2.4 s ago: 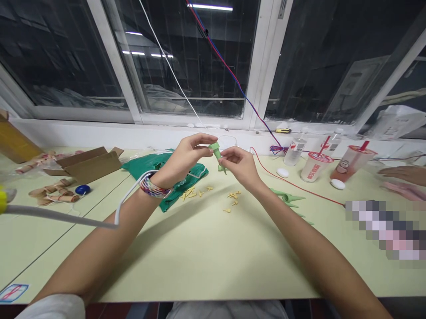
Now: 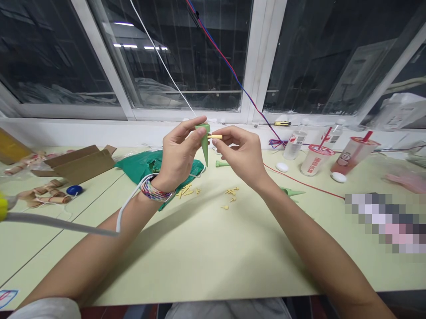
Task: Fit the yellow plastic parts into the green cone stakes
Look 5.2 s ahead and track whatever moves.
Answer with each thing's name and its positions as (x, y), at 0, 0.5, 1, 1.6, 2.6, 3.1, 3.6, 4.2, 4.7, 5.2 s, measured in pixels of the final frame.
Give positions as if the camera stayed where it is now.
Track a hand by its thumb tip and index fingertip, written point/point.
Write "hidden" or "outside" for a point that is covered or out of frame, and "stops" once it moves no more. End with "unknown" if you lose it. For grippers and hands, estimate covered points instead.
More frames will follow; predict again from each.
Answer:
green cone stake: (204, 142) (210, 143) (214, 141) (217, 144) (214, 146) (204, 144) (205, 145) (209, 146) (212, 149) (212, 150)
yellow plastic tube piece: (216, 136) (217, 138) (221, 133) (222, 137) (220, 139) (212, 143) (212, 142) (215, 142) (219, 146) (218, 144)
left hand: (209, 129)/(205, 120) (214, 131)/(210, 125) (216, 138)/(212, 125) (219, 141)/(214, 129) (223, 140)/(221, 140) (217, 141)/(211, 136) (220, 143)/(209, 138) (223, 144)/(215, 137) (228, 148)/(220, 143) (226, 148)/(218, 143)
right hand: (213, 138)/(212, 139) (215, 141)/(215, 141) (220, 134)/(222, 133) (219, 139)/(222, 139) (216, 139)/(221, 140) unknown

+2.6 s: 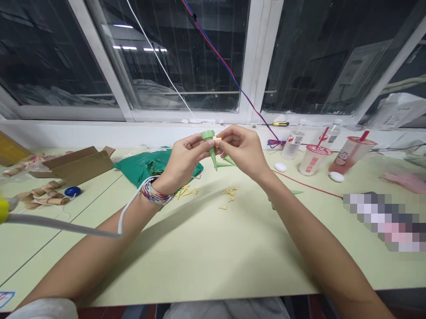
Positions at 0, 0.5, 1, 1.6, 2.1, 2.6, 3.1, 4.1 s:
green cone stake: (211, 146) (201, 145) (202, 146) (206, 147) (209, 150) (208, 151) (207, 149) (211, 156)
yellow plastic tube piece: (217, 140) (209, 143) (209, 143) (212, 143) (215, 146) (215, 145) (214, 145) (217, 148)
left hand: (219, 141)/(218, 141) (213, 141)/(208, 137) (217, 143)/(206, 139) (219, 145)/(212, 138) (224, 149)/(216, 144) (223, 149)/(215, 143) (222, 148)/(214, 142) (220, 147)/(217, 150)

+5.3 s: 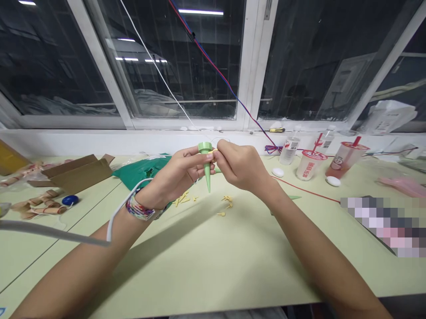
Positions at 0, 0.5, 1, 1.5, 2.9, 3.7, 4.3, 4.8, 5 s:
green cone stake: (206, 162) (208, 165) (204, 157) (204, 149) (209, 154) (210, 158) (210, 150) (235, 157) (244, 166)
yellow plastic tube piece: (211, 154) (211, 155) (211, 155) (211, 156) (216, 152) (216, 152) (215, 144) (238, 150) hidden
small yellow plastic valve: (214, 153) (214, 154) (213, 154) (213, 155) (219, 152) (220, 151) (218, 142) (241, 149) hidden
left hand: (221, 157)/(214, 160) (219, 158)/(214, 161) (219, 157)/(214, 153) (218, 161)/(209, 148) (220, 156)/(217, 145) (217, 154)/(214, 143) (212, 145)/(210, 135) (212, 154)/(210, 134) (212, 155)/(215, 145)
right hand: (215, 152)/(222, 162) (215, 153)/(221, 163) (214, 151)/(219, 161) (213, 140)/(224, 159) (214, 141)/(225, 158) (212, 150)/(220, 158) (211, 157)/(219, 156) (235, 156)/(239, 158) (246, 166)/(249, 168)

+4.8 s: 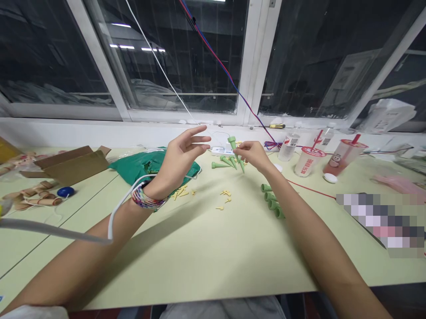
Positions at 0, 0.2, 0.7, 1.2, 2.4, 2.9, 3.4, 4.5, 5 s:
green cone stake: (236, 152) (244, 160) (249, 166) (248, 166) stops
green cone stake: (266, 188) (266, 188) (266, 188) (266, 188) (266, 188) (269, 183) (218, 165) (198, 147) (200, 145)
yellow plastic tube piece: (238, 145) hidden hidden hidden hidden hidden hidden (246, 167) (246, 167)
small yellow plastic valve: (240, 144) hidden hidden hidden hidden hidden hidden (248, 168) (248, 168)
left hand: (212, 147)/(210, 128) (211, 149)/(215, 139) (208, 149)/(214, 147) (209, 150)/(216, 150) (212, 152)/(218, 148) (207, 147)/(214, 143) (221, 161)/(224, 147) (206, 141)/(201, 130) (206, 142)/(201, 131)
right hand: (234, 152)/(238, 153) (245, 161)/(248, 164) (250, 170)/(252, 170) (254, 168)/(251, 166) (263, 184)/(258, 179) (266, 185)/(261, 182) (227, 161)/(223, 153) (206, 199)/(197, 201) (204, 199)/(198, 200)

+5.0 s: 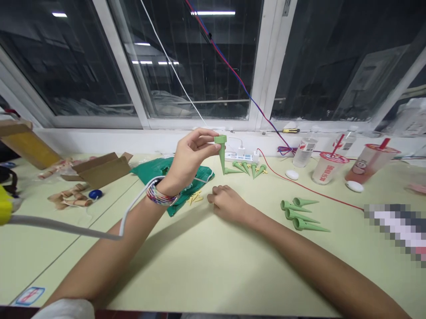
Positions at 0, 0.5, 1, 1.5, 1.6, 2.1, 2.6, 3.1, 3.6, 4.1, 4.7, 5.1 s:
green cone stake: (221, 151) (220, 150) (224, 154) (225, 156) (225, 156) (226, 158) (225, 158) (226, 159) (226, 161) (224, 162) (226, 155) (226, 158)
left hand: (222, 146)/(217, 136) (223, 147)/(217, 138) (227, 151)/(220, 142) (228, 151)/(221, 144) (228, 152)/(221, 144) (231, 153)/(222, 147) (229, 154)/(222, 147) (231, 155)/(223, 148) (231, 156)/(223, 149) (229, 158)/(221, 153) (230, 153)/(226, 142) (230, 153)/(229, 149)
right hand: (217, 202)/(211, 203) (234, 157)/(234, 153) (237, 154)/(239, 149) (237, 154)/(238, 151) (236, 154)/(238, 152) (235, 154)/(240, 153) (234, 156)/(238, 155) (233, 156)/(237, 156) (232, 158)/(238, 158) (232, 157)/(235, 156) (232, 151)/(233, 151) (230, 153)/(233, 152)

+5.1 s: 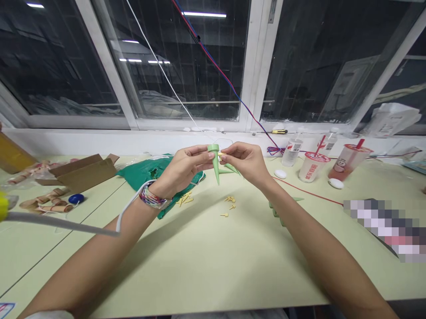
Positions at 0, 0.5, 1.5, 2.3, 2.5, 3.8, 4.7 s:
left hand: (219, 156)/(218, 152) (219, 157)/(219, 147) (219, 157)/(219, 147) (220, 157)/(220, 148) (220, 158)/(220, 151) (221, 156)/(218, 143) (218, 154)/(214, 143)
right hand: (219, 156)/(223, 155) (219, 157)/(224, 158) (231, 202)/(224, 200) (226, 158)/(228, 160) (231, 149)/(231, 152) (228, 146)/(232, 162) (226, 150)/(230, 159)

